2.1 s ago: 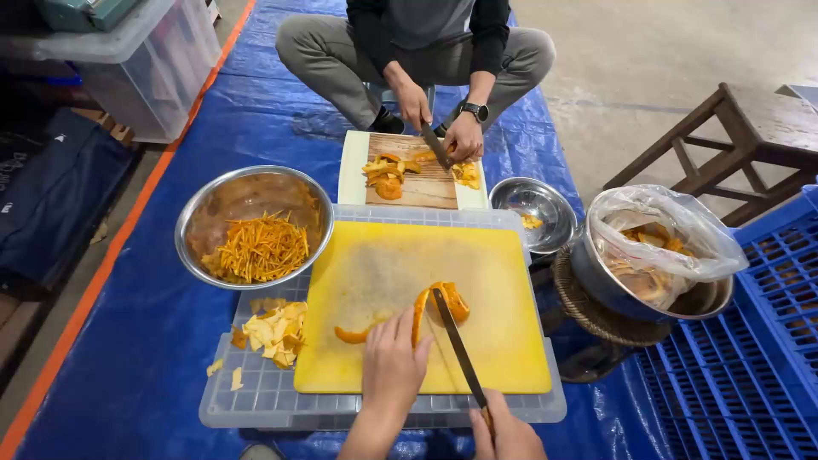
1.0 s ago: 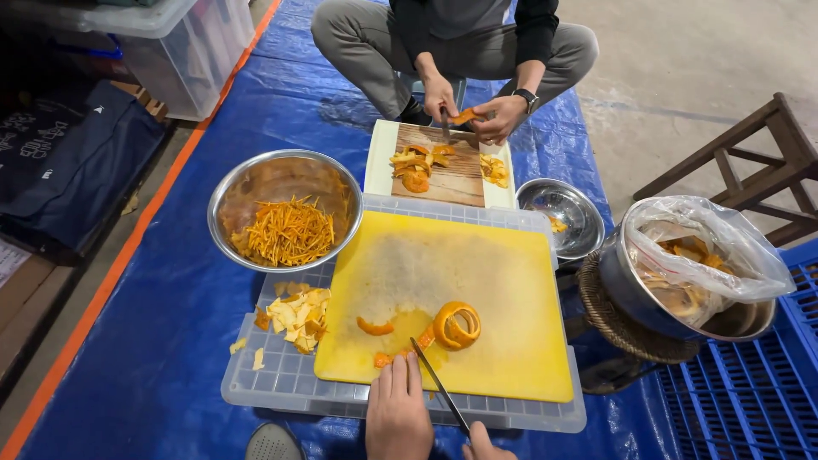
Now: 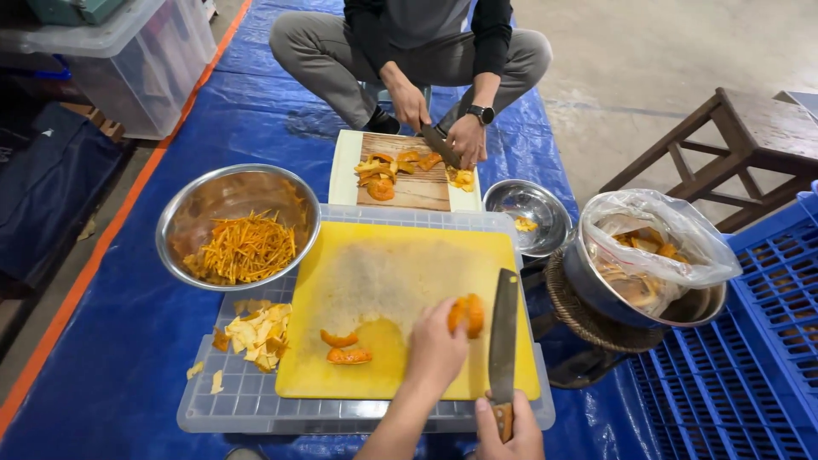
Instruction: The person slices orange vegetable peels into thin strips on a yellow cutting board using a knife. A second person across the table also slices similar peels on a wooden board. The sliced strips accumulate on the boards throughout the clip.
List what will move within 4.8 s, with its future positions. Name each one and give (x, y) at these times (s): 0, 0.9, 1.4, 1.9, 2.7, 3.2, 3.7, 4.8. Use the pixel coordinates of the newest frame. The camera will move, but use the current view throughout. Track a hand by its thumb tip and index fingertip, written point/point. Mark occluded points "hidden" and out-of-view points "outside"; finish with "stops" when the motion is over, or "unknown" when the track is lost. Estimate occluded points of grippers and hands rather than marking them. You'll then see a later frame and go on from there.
knife with wooden handle: (502, 355) (444, 375) (436, 395) (441, 402) (462, 361) (525, 348) (470, 374) (436, 389)
long curled orange peel: (467, 316) (449, 347) (443, 347) (443, 346) (443, 343) (480, 277) (448, 335) (437, 361)
left hand: (459, 322)/(456, 301) (387, 394)/(395, 363) (398, 394)/(402, 362) (401, 394)/(398, 363) (425, 369)/(411, 338) (462, 282)/(461, 278) (431, 366)/(440, 356) (416, 395)/(408, 358)
right hand: (482, 401)/(483, 402) (452, 429)/(464, 435) (456, 453)/(470, 450) (461, 450)/(474, 446) (461, 408)/(463, 397) (502, 394)/(502, 389) (469, 421)/(474, 413) (449, 448)/(461, 446)

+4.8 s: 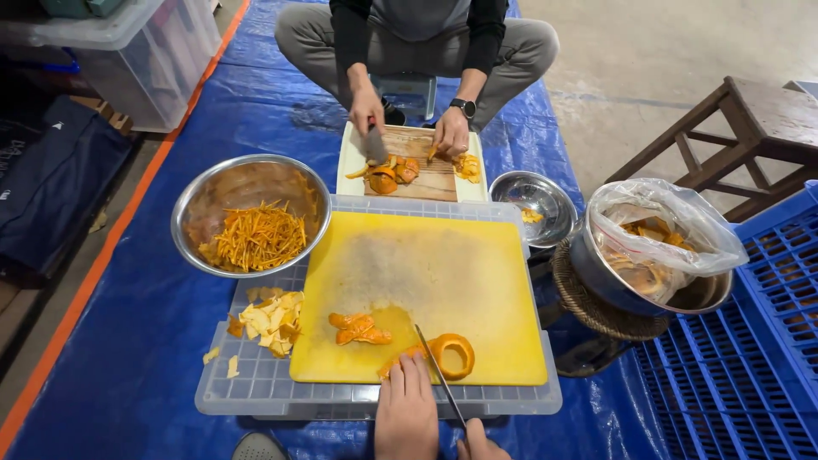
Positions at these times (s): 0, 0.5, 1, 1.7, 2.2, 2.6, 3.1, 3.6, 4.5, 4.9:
knife with wooden handle: (444, 383) (438, 385) (433, 387) (497, 341) (538, 344) (547, 346) (552, 345) (590, 324) (445, 373) (444, 380)
long curled orange peel: (446, 356) (445, 358) (445, 361) (457, 354) (475, 335) (486, 392) (512, 393) (496, 319) (459, 345) (452, 351)
left hand: (425, 390)/(417, 353) (413, 389)/(412, 357) (409, 390)/(412, 362) (451, 355)/(430, 337) (467, 336)/(469, 337) (483, 397)/(478, 393) (515, 404)/(520, 387) (479, 321)/(484, 310) (419, 388)/(420, 358) (425, 399)/(417, 371)

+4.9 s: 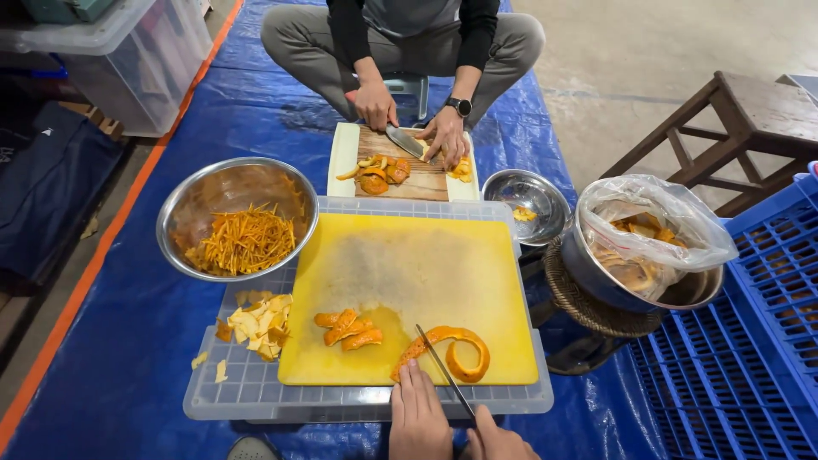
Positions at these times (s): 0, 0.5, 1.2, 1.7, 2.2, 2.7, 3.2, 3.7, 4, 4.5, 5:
knife with wooden handle: (450, 379) (467, 381) (488, 343) (515, 316) (484, 314) (478, 289) (457, 349) (462, 360) (462, 360) (441, 345) (491, 338)
long curled orange peel: (458, 350) (466, 353) (465, 354) (462, 348) (454, 361) (453, 331) (460, 335) (460, 337) (461, 336) (463, 333) (476, 342)
left hand: (432, 398)/(424, 371) (447, 430)/(434, 376) (437, 369)/(425, 350) (420, 352)/(431, 341) (406, 365)/(418, 352) (419, 378)/(422, 341) (419, 363)/(425, 349) (422, 363)/(426, 348) (423, 363)/(427, 349) (396, 352)/(397, 348) (453, 326)/(450, 335)
right hand: (467, 430)/(479, 430) (486, 420)/(505, 433) (481, 385)/(485, 388) (491, 363)/(517, 367) (466, 369)/(492, 365) (470, 344)/(488, 331) (477, 388)/(482, 390) (494, 398)/(503, 401) (495, 398)/(502, 399) (460, 381)/(464, 384) (496, 386)/(496, 368)

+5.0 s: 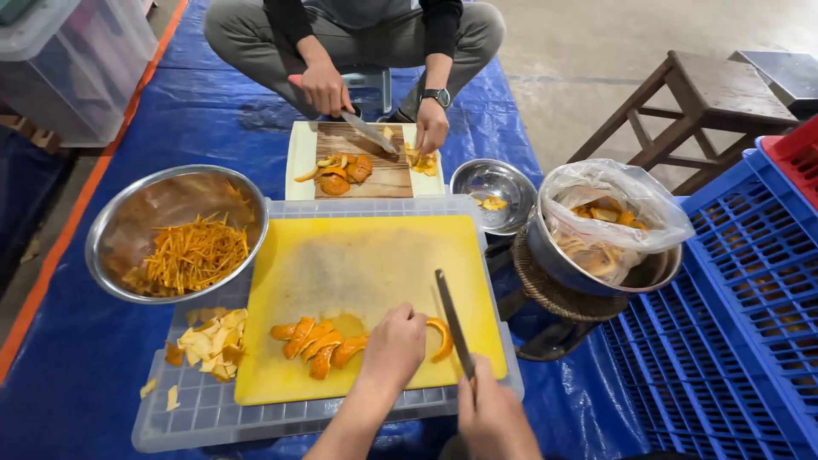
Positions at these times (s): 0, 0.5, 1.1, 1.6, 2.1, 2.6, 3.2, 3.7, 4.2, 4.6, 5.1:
knife with wooden handle: (456, 332) (421, 346) (419, 340) (472, 322) (463, 322) (474, 317) (472, 308) (397, 366) (394, 371) (381, 369) (381, 368)
long curled orange peel: (441, 337) (427, 332) (428, 331) (454, 286) stops
pile of cut orange peel pieces: (317, 344) (317, 344) (317, 344) (318, 338) (421, 311) (418, 299) (426, 293) stops
short orange peel strip with pale pith: hidden hidden hidden hidden hidden hidden (391, 285) (347, 354) (350, 356) stops
left hand: (420, 323)/(418, 332) (409, 342)/(404, 336) (406, 344)/(404, 337) (362, 351)/(285, 306) (442, 323)/(413, 284) (432, 331)/(392, 283) (379, 289)/(387, 287) (347, 352)/(341, 335) (360, 355)/(351, 361) (357, 357)/(357, 355) (359, 355)/(359, 355)
right hand: (462, 381)/(463, 362) (431, 400)/(438, 375) (433, 389)/(430, 384) (468, 357)/(475, 354) (462, 363)/(471, 344) (472, 355)/(480, 339) (469, 350)/(478, 330) (412, 406)/(411, 376) (399, 411)/(408, 372) (388, 411)/(396, 371) (391, 412)/(396, 371)

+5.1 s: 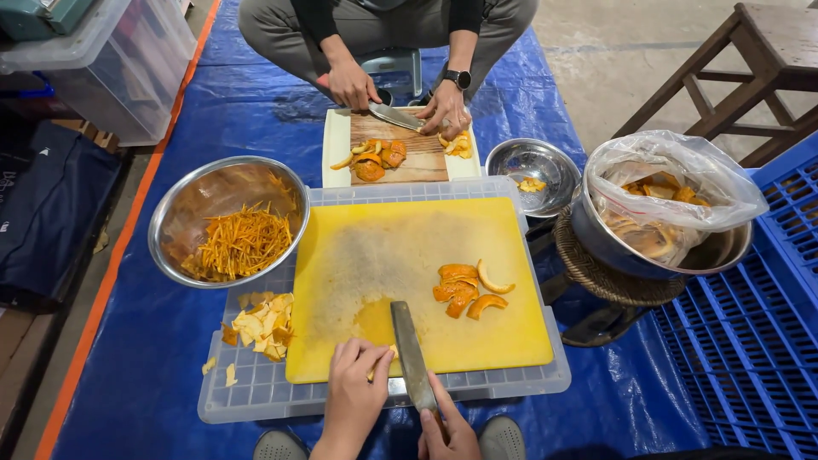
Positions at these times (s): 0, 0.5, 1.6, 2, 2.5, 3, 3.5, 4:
knife with wooden handle: (414, 367) (415, 365) (412, 359) (410, 358) (406, 363) (425, 352) stops
short orange peel strip with pale pith: (387, 356) (390, 356) (390, 355) (389, 355) (377, 358) (396, 342) stops
left hand: (391, 354)/(391, 353) (392, 355)/(392, 357) (394, 355)/(392, 355) (394, 355)/(392, 355) (375, 371)/(376, 365) (394, 360)/(398, 345) stops
right hand: (425, 412)/(429, 370) (425, 407)/(431, 367) (422, 397)/(428, 357) (421, 399)/(426, 358) (415, 405)/(420, 364) (432, 392)/(441, 355) (429, 395)/(436, 359) (426, 390)/(433, 353)

